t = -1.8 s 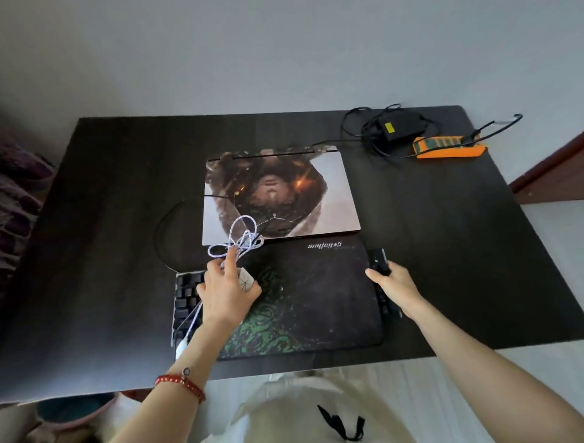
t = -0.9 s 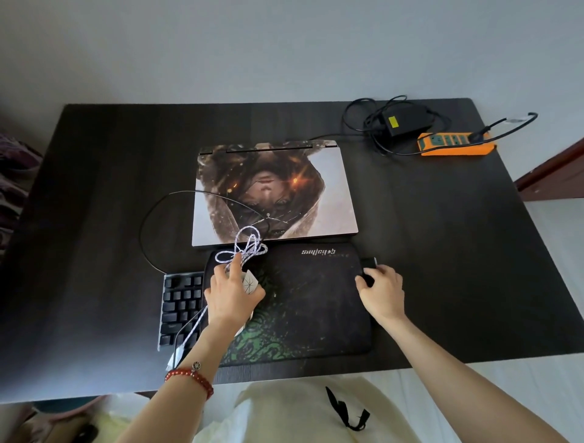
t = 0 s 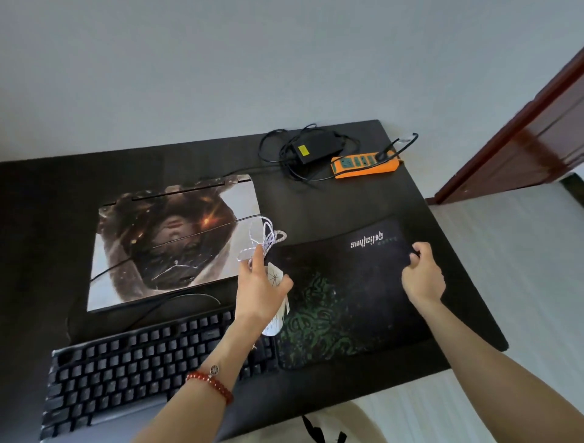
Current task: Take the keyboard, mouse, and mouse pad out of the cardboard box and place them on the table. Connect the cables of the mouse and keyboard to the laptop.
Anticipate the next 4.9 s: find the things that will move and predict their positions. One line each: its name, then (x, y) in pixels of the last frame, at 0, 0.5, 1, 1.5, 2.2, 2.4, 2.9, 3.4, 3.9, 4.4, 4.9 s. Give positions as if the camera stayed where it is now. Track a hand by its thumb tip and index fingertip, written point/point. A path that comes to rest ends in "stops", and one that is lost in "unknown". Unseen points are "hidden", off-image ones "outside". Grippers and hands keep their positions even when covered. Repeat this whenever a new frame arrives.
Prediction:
black and green mouse pad: (347, 294) (372, 285) (378, 279) stops
white wired mouse: (275, 300) (313, 286) (317, 286) (327, 271) (403, 265) (411, 270) (412, 273) (412, 273) (405, 269) (389, 273) (394, 274)
white braided mouse cable: (263, 239) (294, 235) (290, 242) (296, 245) (340, 257) (354, 270) (352, 265) (361, 246) (357, 254) (349, 251) (347, 242)
black keyboard cable: (164, 243) (194, 240) (181, 240) (178, 243) (181, 239) (189, 233) (179, 230) (168, 231) (172, 234) stops
left hand: (287, 275)/(260, 242) (318, 263)/(293, 239) (318, 256)/(290, 248) (303, 250)/(311, 247) (285, 276)/(285, 276) (264, 273)/(263, 273) (244, 285)/(243, 286) (254, 268)/(244, 244) (308, 268)/(311, 264) (304, 236)/(304, 235) (307, 204)/(308, 200)
right hand: (413, 258)/(416, 246) (430, 250)/(429, 241) (389, 250)/(391, 239) (316, 298)/(329, 244) (381, 272)/(413, 247) (390, 276)/(420, 253) (294, 304)/(290, 300) (315, 234)/(310, 235) (395, 269)/(403, 251) (378, 272)/(387, 255) (338, 190)/(329, 194)

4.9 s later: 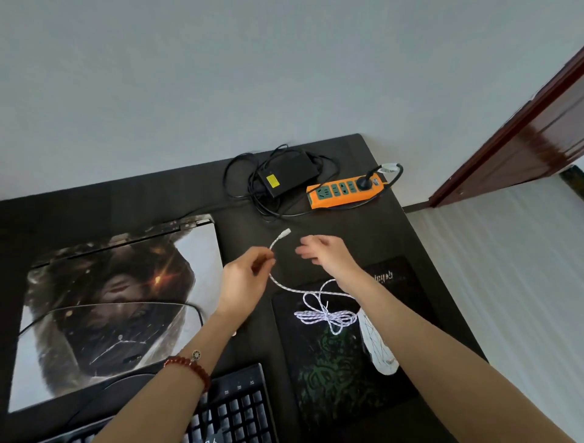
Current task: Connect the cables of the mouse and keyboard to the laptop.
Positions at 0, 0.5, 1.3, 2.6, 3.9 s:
white braided mouse cable: (319, 309) (304, 276) (329, 265) (329, 283) (327, 282)
left hand: (271, 262)/(271, 257) (242, 179)/(229, 171) (210, 257)/(201, 240) stops
right hand: (309, 238)/(300, 241) (257, 129)/(246, 124) (243, 254)/(239, 247) (241, 267)/(235, 260) (243, 263)/(235, 263)

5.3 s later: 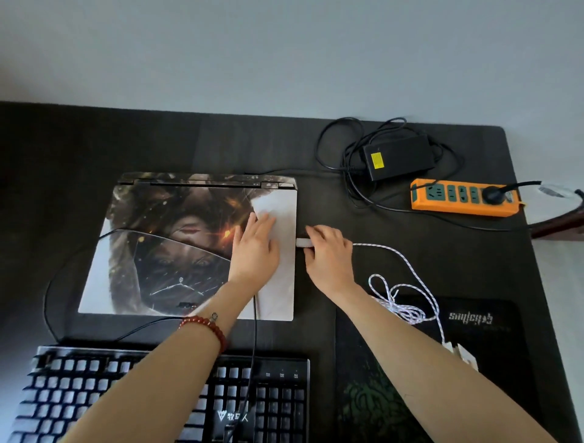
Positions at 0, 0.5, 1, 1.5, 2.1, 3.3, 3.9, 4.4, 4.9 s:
white braided mouse cable: (401, 297) (398, 285) stops
black keyboard cable: (164, 237) (164, 237) (168, 247) (170, 252) (155, 187) (6, 12) (70, 96) (83, 122) (98, 231)
left hand: (271, 236)/(272, 215) (208, 408)/(211, 407) outside (139, 422)/(142, 412) outside outside outside outside outside
right hand: (309, 246)/(306, 228) (252, 424)/(251, 407) (248, 404)/(238, 386) (217, 370)/(223, 358) (133, 242)/(138, 240) outside outside outside outside

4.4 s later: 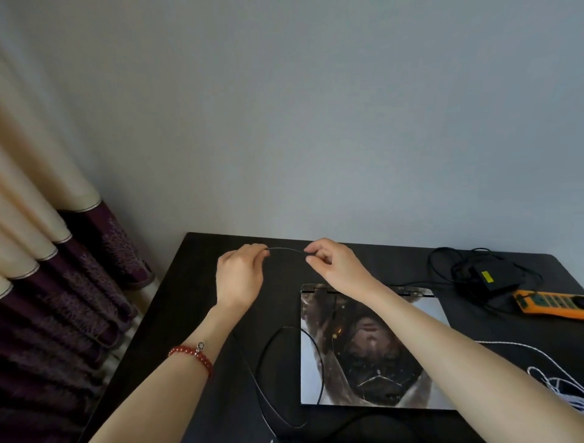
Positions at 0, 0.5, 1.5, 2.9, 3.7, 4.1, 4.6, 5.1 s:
black keyboard cable: (287, 248) (278, 329) (264, 341) (238, 350) (213, 363) stops
left hand: (262, 252)/(266, 249) (286, 286)/(287, 259) (258, 348)/(265, 347) (223, 320)/(225, 308) (288, 336)/(292, 326) (287, 343)/(292, 332) (287, 348)/(292, 337) (288, 348)/(292, 338)
right hand: (307, 255)/(303, 251) (304, 286)/(298, 280) (311, 345)/(308, 335) (263, 348)/(256, 342) (318, 347)/(316, 323) stops

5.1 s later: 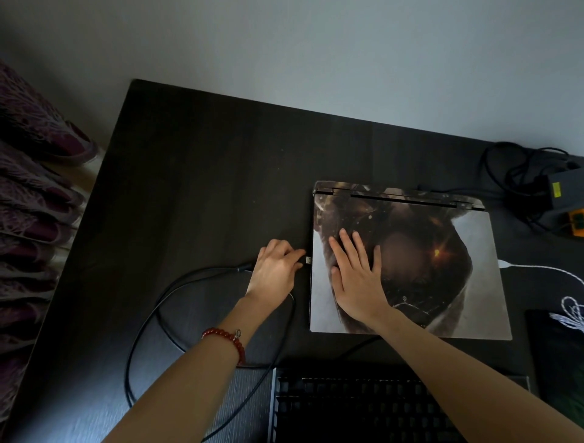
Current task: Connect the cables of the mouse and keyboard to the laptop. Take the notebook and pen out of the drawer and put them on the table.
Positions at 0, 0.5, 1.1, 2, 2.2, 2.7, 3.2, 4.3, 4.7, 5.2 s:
black keyboard cable: (196, 283) (197, 285) (199, 280) (195, 308) (195, 308) hidden hidden hidden hidden hidden
left hand: (294, 263)/(299, 251) (294, 272)/(297, 262) (297, 268)/(301, 258) (329, 289)/(324, 265) (449, 351)/(439, 318) outside unknown
right hand: (334, 265)/(331, 237) (332, 264)/(331, 238) (328, 269)/(333, 246) (391, 321)/(378, 302) (510, 395)/(487, 371) outside unknown

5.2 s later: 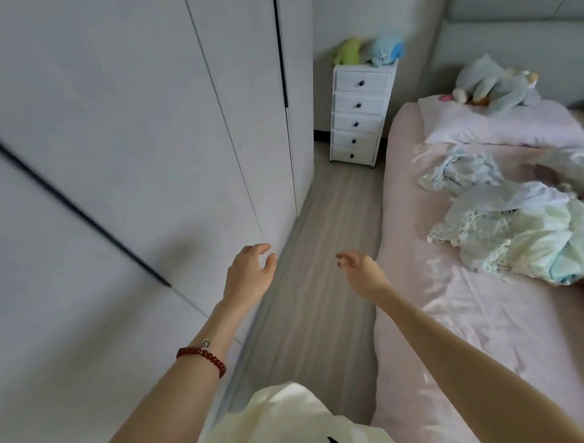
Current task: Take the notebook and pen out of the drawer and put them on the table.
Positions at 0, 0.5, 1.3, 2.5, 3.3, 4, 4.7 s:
purple patterned notebook: hidden hidden hidden (355, 83) (354, 96) (358, 85) (355, 62)
black pen: hidden hidden hidden (373, 80) (373, 85) (368, 75) (352, 55)
left hand: (271, 255)/(270, 247) (329, 112)/(328, 113) (361, 62)/(359, 65) (358, 93)/(355, 97) (352, 97)/(341, 92) (353, 81)/(352, 82) (353, 59)/(353, 66)
right hand: (344, 260)/(335, 257) (368, 121)/(363, 124) (389, 62)/(389, 62) (375, 90)/(373, 87) (372, 97)/(375, 99) (371, 85)/(372, 89) (359, 61)/(356, 62)

